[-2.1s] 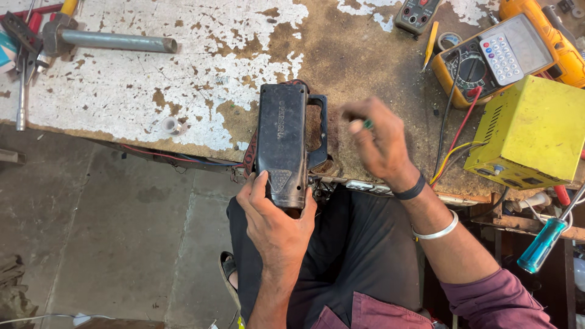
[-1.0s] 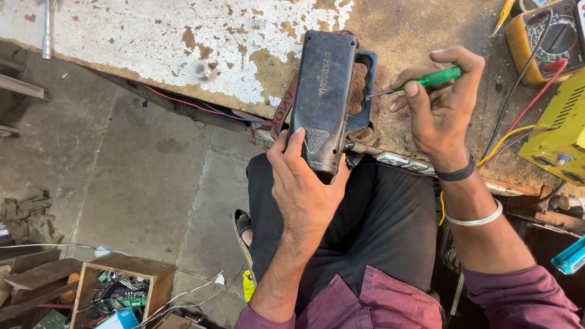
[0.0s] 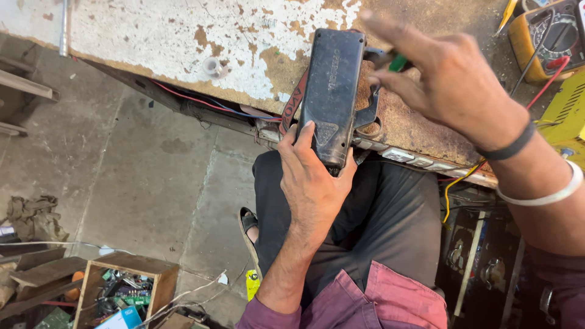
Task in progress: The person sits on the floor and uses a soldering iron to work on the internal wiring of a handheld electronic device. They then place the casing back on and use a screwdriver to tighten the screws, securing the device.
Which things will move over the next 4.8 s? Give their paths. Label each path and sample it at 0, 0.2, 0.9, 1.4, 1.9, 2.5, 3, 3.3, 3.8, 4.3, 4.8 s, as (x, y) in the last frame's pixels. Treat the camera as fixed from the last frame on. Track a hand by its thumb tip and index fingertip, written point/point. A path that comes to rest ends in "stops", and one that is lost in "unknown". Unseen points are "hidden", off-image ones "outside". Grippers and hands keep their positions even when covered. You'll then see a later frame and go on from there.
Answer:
black flashlight with handle and strap: (333, 97) (333, 96) (344, 93) (346, 90) (347, 93) (341, 94) (344, 96) (340, 94) (343, 94) (347, 94) (341, 89)
small green-handled screwdriver: (393, 68) (393, 66) (417, 85) (416, 84) (416, 90) (410, 85) (416, 83) (409, 82) (410, 82) (402, 94) (418, 82)
left hand: (351, 152)/(307, 122) (351, 152)/(308, 122) (360, 155)/(336, 124) (356, 159)/(335, 124) (355, 156)/(333, 124) (355, 154)/(329, 124) (355, 150)/(331, 123) (355, 151)/(327, 121) (354, 150)/(331, 121) (358, 153)/(337, 122) (356, 152)/(338, 121)
right hand: (376, 84)/(372, 8) (376, 80)/(372, 4) (405, 82)/(437, 33) (404, 90)/(435, 31) (405, 97)/(442, 26) (398, 93)/(423, 28) (396, 88)/(420, 29) (397, 96)/(403, 32) (395, 95)/(412, 22) (426, 94)/(407, 86) (420, 100)/(429, 86)

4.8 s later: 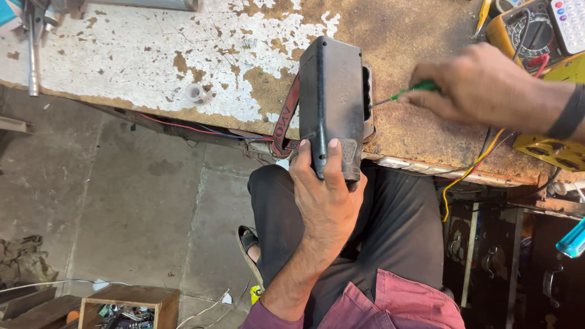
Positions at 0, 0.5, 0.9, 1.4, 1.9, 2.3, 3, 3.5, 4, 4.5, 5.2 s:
black flashlight with handle and strap: (332, 108) (341, 108) (341, 106) (340, 108) (337, 102) (342, 105) (340, 105) (345, 106) (346, 108) (347, 109) (343, 101)
small green-handled screwdriver: (408, 90) (399, 110) (409, 98) (410, 99) (407, 93) (388, 110) (415, 96) (418, 101) (410, 102) (406, 103) (387, 103)
right hand: (412, 108)/(418, 93) (444, 102)/(410, 100) (419, 112)/(427, 94) (404, 108)/(418, 92) (399, 103)/(409, 90) (415, 109)/(412, 94) (404, 106)/(427, 96) (403, 104)/(422, 94) (407, 101)/(428, 101) (406, 112)/(414, 108) (398, 111)/(403, 97)

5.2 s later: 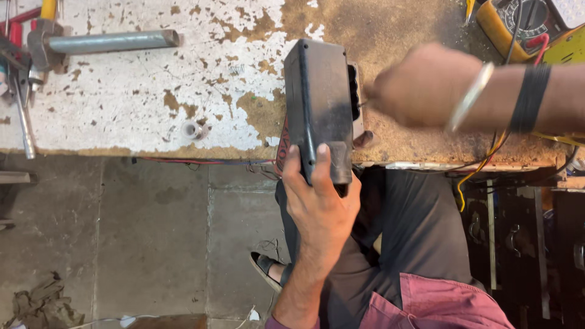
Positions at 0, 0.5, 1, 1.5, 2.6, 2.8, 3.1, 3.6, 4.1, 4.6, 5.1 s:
black flashlight with handle and strap: (320, 111) (320, 119) (314, 121) (311, 115) (320, 119) (319, 119) (322, 117) (318, 114) (319, 118) (315, 120) (315, 120)
small green-handled screwdriver: (366, 103) (381, 100) (374, 103) (368, 105) (390, 92) (387, 100) (386, 98) (372, 112) (370, 110) (367, 108) (364, 106)
left hand: (348, 171)/(322, 149) (343, 175)/(305, 152) (340, 176)/(300, 153) (338, 176)/(306, 150) (347, 175)/(315, 153) (347, 175)/(315, 152) (346, 174)/(315, 152) (345, 175)/(314, 152) (346, 176)/(314, 152) (343, 176)/(309, 152) (343, 176)/(310, 153)
right hand: (377, 109)/(380, 94) (389, 110)/(380, 94) (399, 107)/(372, 93) (406, 110)/(377, 102) (387, 102)/(403, 93) (402, 111)/(404, 93) (398, 105)/(403, 90) (394, 111)/(394, 103) (391, 110)/(382, 97) (375, 110)/(381, 95) (367, 107)/(382, 93)

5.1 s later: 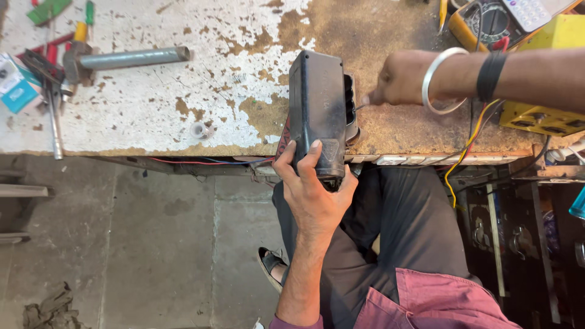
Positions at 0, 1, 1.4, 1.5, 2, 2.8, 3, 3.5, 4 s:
small green-handled screwdriver: (364, 104) (368, 102) (405, 86) (415, 81) (410, 95) (377, 94) (375, 91) (376, 97) (379, 101)
left hand: (346, 168)/(315, 144) (344, 167)/(308, 144) (342, 173)/(306, 149) (342, 172)/(305, 149) (340, 170)/(302, 148) (345, 172)/(309, 148) (347, 173)/(311, 148) (350, 170)/(313, 147) (336, 158)/(292, 124)
right hand: (366, 105)/(380, 93) (367, 111)/(372, 93) (399, 96)/(401, 76) (407, 93)/(414, 73) (395, 95)/(419, 59) (367, 105)/(360, 67) (363, 103)/(352, 59) (372, 108)/(360, 54) (373, 109)/(367, 81)

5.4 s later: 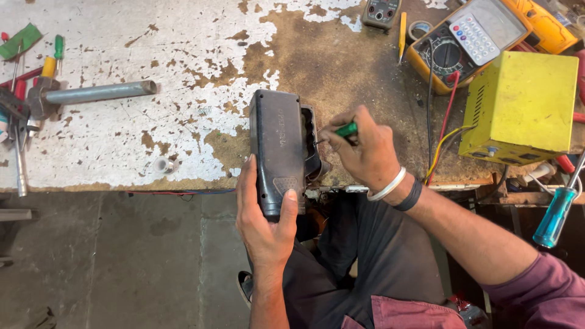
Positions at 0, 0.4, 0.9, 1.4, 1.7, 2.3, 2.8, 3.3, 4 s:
black flashlight with handle and strap: (280, 153) (276, 156) (274, 153) (265, 156) (271, 164) (269, 163) (269, 163) (269, 163) (269, 168)
small green-handled screwdriver: (339, 133) (325, 139) (329, 135) (334, 131) (338, 146) (354, 138) stops
left hand: (291, 190)/(251, 160) (292, 190)/(249, 157) (295, 193)/(253, 157) (287, 187)/(238, 158) (279, 196)/(253, 168) (212, 143)/(204, 146) (223, 191)/(224, 187) (253, 202)/(249, 199) (282, 219)/(256, 185)
right hand: (322, 135)/(336, 122) (336, 141)/(337, 127) (331, 140)/(339, 134) (329, 140)/(335, 127) (334, 149)/(341, 144) (346, 140)/(353, 138) (349, 139)/(354, 136) (352, 142)/(356, 137) (346, 148)/(349, 135)

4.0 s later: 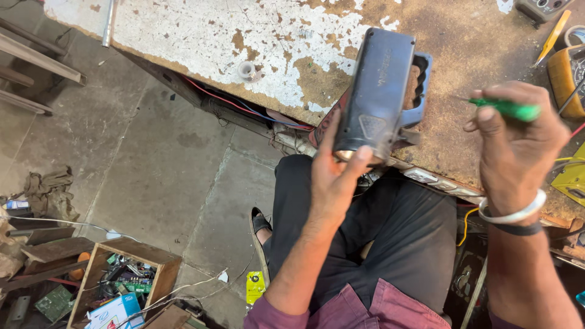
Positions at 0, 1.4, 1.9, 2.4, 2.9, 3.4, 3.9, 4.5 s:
black flashlight with handle and strap: (378, 95) (398, 80) (404, 73) (417, 75) (425, 68) (411, 72) (418, 77) (420, 74)
small green-handled screwdriver: (495, 104) (402, 118) (408, 117) (421, 119) (426, 114) (406, 114) (404, 116) (403, 119)
left hand: (368, 150)/(342, 112) (403, 153)/(364, 102) (403, 149)/(366, 101) (411, 151)/(371, 102) (408, 150)/(370, 100) (390, 149)/(366, 115) (401, 150)/(366, 103) (407, 151)/(370, 100)
right hand: (477, 107)/(490, 96) (390, 131)/(401, 77) (393, 134)/(401, 61) (391, 138)/(419, 63) (387, 128)/(429, 51) (376, 128)/(406, 58) (385, 123)/(404, 60) (382, 133)/(398, 61)

